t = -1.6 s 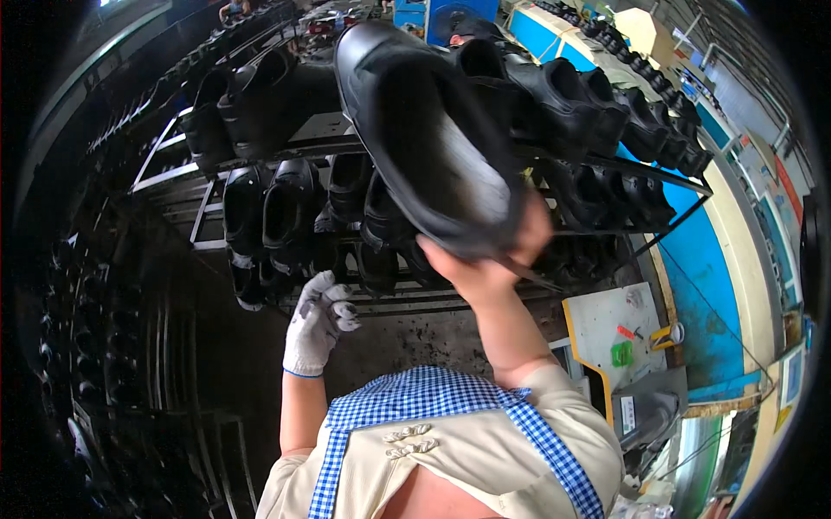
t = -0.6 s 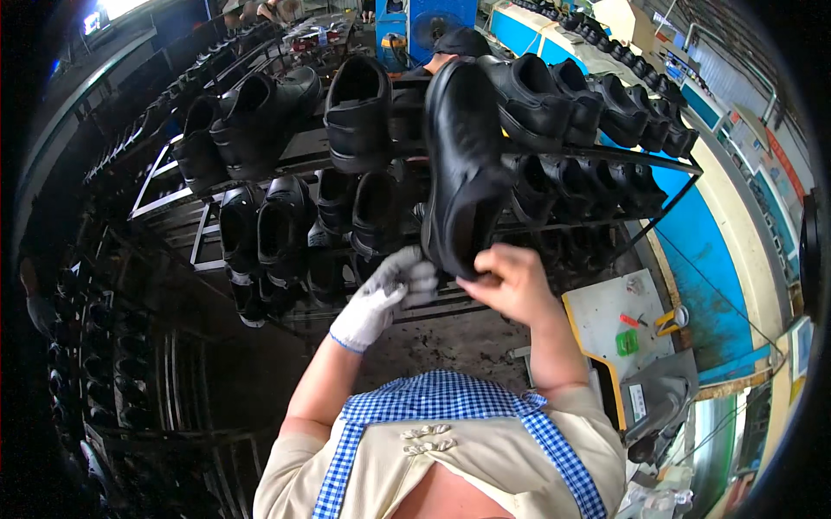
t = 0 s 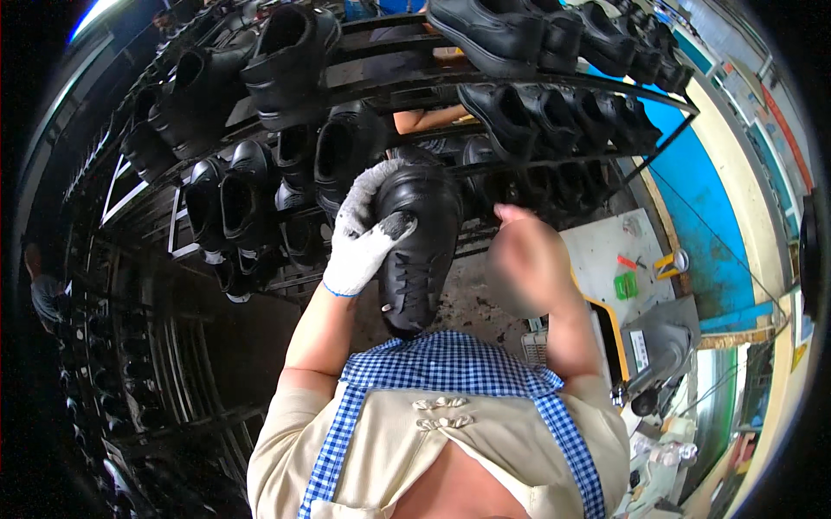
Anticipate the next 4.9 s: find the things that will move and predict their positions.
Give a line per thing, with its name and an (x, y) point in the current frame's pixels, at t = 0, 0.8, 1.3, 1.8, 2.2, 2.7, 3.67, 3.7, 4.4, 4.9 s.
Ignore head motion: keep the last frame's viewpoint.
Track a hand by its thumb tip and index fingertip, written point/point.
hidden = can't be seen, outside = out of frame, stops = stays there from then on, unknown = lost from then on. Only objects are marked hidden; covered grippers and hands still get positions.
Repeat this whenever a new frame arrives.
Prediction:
black leather shoe: (415, 240) (381, 264) (389, 290) (382, 291) (372, 290) (365, 291) (282, 270) (282, 269) (334, 285) (353, 288)
small trimming knife: hidden (450, 237) (408, 244) (417, 239) (410, 237) (406, 236) hidden hidden (394, 260) (412, 303)
left hand: (413, 221)/(396, 164) (368, 257)/(348, 200) (388, 280)/(365, 222) (381, 278)/(362, 225) (371, 274)/(354, 222) (367, 275)/(349, 224) (223, 326)/(220, 303) (226, 329)/(225, 305) (299, 319)/(282, 289) (374, 304)/(373, 278)
right hand: (495, 251)/(499, 212) (467, 247)/(449, 222) (450, 254)/(423, 243) (463, 244)/(434, 238) (456, 241)/(427, 235) (450, 238)/(424, 232) (344, 306)/(319, 207) (334, 304)/(306, 209) (379, 309)/(352, 231) (398, 282)/(385, 266)

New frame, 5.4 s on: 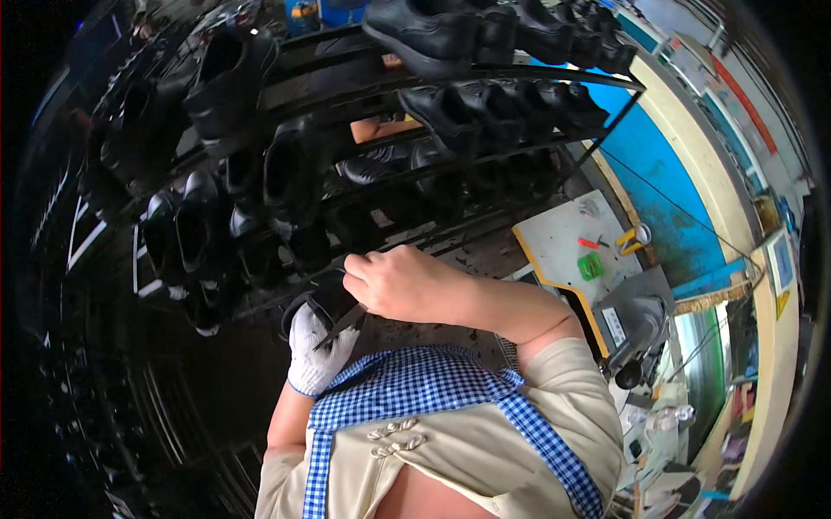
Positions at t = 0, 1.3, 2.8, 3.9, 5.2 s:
black leather shoe: (327, 296) (335, 259) (407, 285) (492, 323) (461, 236)
small trimming knife: (341, 324) (370, 257) (418, 289) (489, 332) (511, 353)
left hand: (354, 320)/(351, 299) (355, 284)/(353, 267) (398, 309)/(384, 304) (479, 334)/(480, 324) (466, 343)/(476, 325)
right hand: (367, 291)/(369, 282) (413, 290)/(384, 262) (445, 295)/(453, 295) (487, 364)/(499, 353) (516, 297)/(486, 287)

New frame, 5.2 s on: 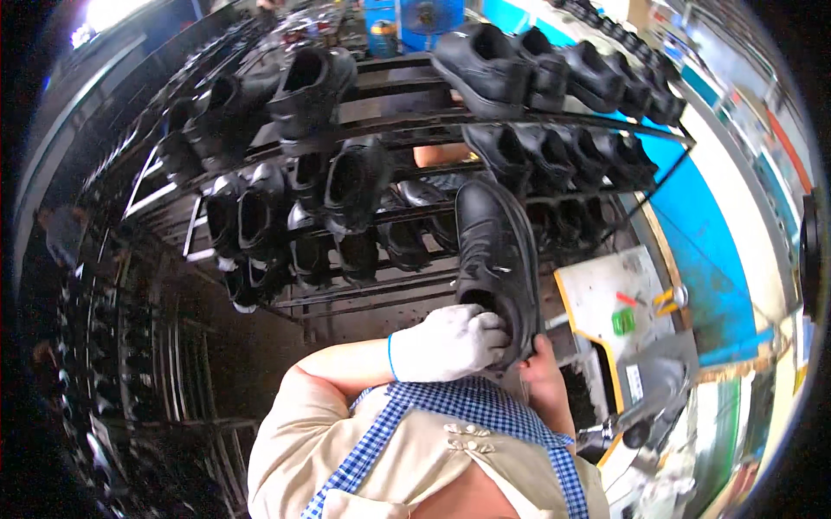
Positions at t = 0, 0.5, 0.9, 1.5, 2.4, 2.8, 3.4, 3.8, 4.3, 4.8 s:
black leather shoe: (497, 266) (407, 88) (388, 76) stops
small trimming knife: (525, 387) (485, 296) (441, 204) (332, 298) (260, 364) hidden hidden hidden (326, 343) (363, 341)
left hand: (482, 364)/(495, 349) (396, 331)/(404, 301) (358, 364)/(352, 337) (268, 391)/(259, 372) (148, 450)/(146, 450) (138, 435)/(135, 449) (140, 442)/(138, 456) (139, 441)/(138, 451) (135, 430)/(139, 446) (131, 424)/(132, 438)
right hand: (539, 334)/(514, 320) (474, 99)/(401, 120) (426, 217)/(416, 230) (307, 382)/(311, 383) (265, 370)/(273, 369) unknown

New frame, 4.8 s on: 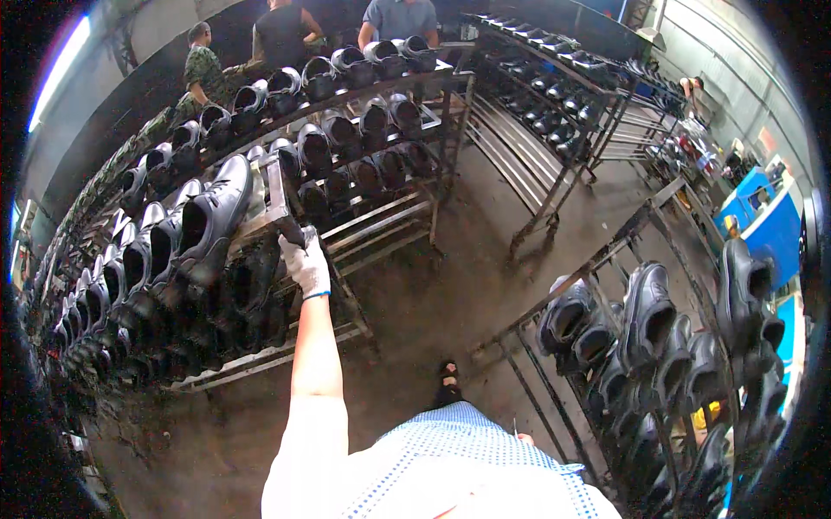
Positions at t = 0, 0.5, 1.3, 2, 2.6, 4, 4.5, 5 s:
small trimming knife: (515, 427) (522, 433) hidden hidden hidden hidden outside outside
left hand: (309, 230)/(287, 232) (312, 229)/(284, 231) (476, 375)/(474, 355) (592, 484)/(601, 468) (589, 502)/(603, 492) (649, 510)/(655, 507) outside outside
right hand: (507, 437)/(510, 440) (514, 446)/(516, 448) (529, 446)/(527, 448) (647, 503)/(640, 499) unknown

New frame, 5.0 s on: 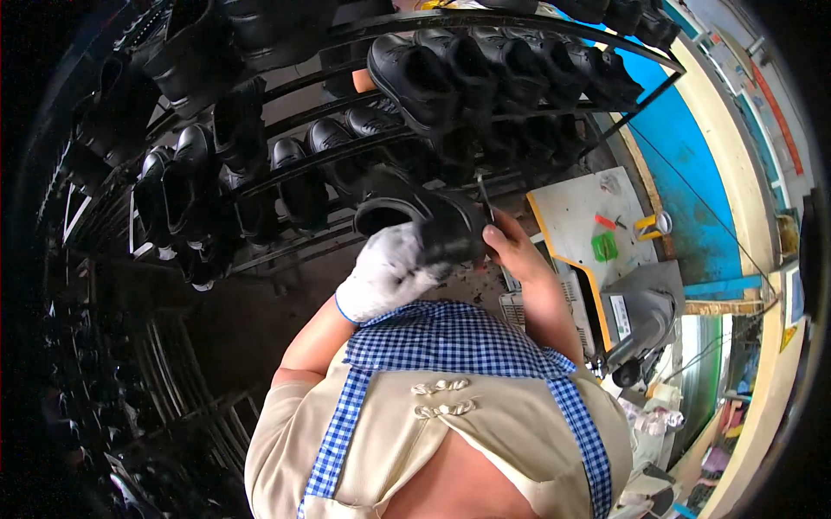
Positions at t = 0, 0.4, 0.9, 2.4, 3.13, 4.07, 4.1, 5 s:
black leather shoe: (422, 223) (391, 231) (396, 237) (381, 269) (344, 241) (420, 192) (424, 189) outside
small trimming knife: (486, 201) (450, 218) hidden (408, 225) (452, 219) (547, 180) (558, 177) hidden
left hand: (433, 272)/(434, 249) (434, 313)/(441, 283) (332, 224)/(304, 191) (382, 258)/(361, 199) (278, 219)/(271, 178) (295, 198)/(310, 172) (290, 200)/(311, 171) (346, 232)/(351, 210)
right hand: (481, 226)/(464, 212) (457, 266)/(446, 237) (457, 245)/(434, 247) (463, 235)/(431, 226) (450, 237)/(446, 188) (502, 224)/(506, 183) (507, 220)/(513, 180) (504, 12)/outside

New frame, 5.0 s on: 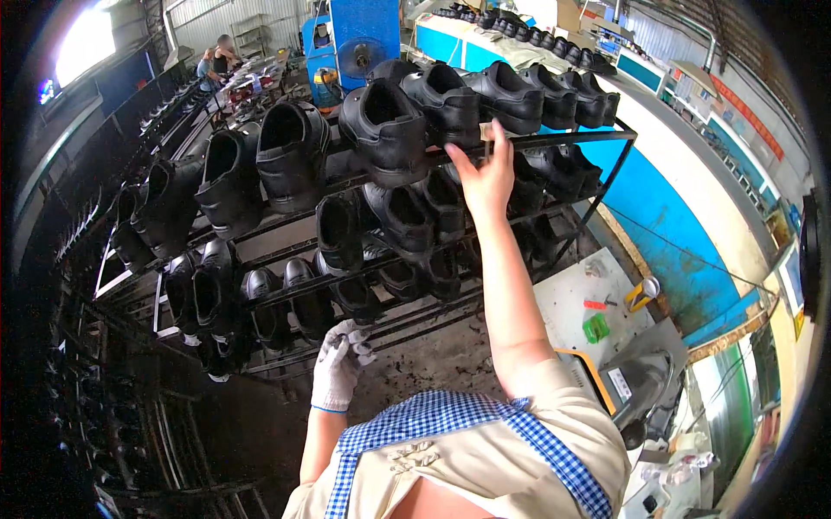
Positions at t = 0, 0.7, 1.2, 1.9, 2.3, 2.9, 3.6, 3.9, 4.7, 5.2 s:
black leather shoe: (445, 104) (544, 244) (426, 331) (393, 322) (390, 324) (396, 325) (389, 333) (422, 325) (380, 359) (389, 369)
small trimming knife: hidden (655, 314) (545, 328) (430, 331) (421, 339) (443, 308) (451, 321) (443, 329) (412, 358) (412, 364)
left hand: (344, 339)/(348, 323) (385, 332)/(389, 312) (416, 330)/(426, 314) (416, 342)/(413, 330) (408, 348)/(408, 331) (412, 344)/(413, 329) (427, 392)/(428, 375) (353, 317)/(326, 287) (402, 358)/(406, 313) (414, 360)/(418, 325)
right hand: (450, 147)/(498, 120) (586, 299)/(631, 235) (448, 341)/(461, 291) (437, 316)/(436, 315) (431, 328)/(430, 318) (433, 306)/(443, 300) (456, 344)/(438, 340) (473, 332)/(446, 330) (433, 337)/(427, 332) (436, 347)/(437, 339)

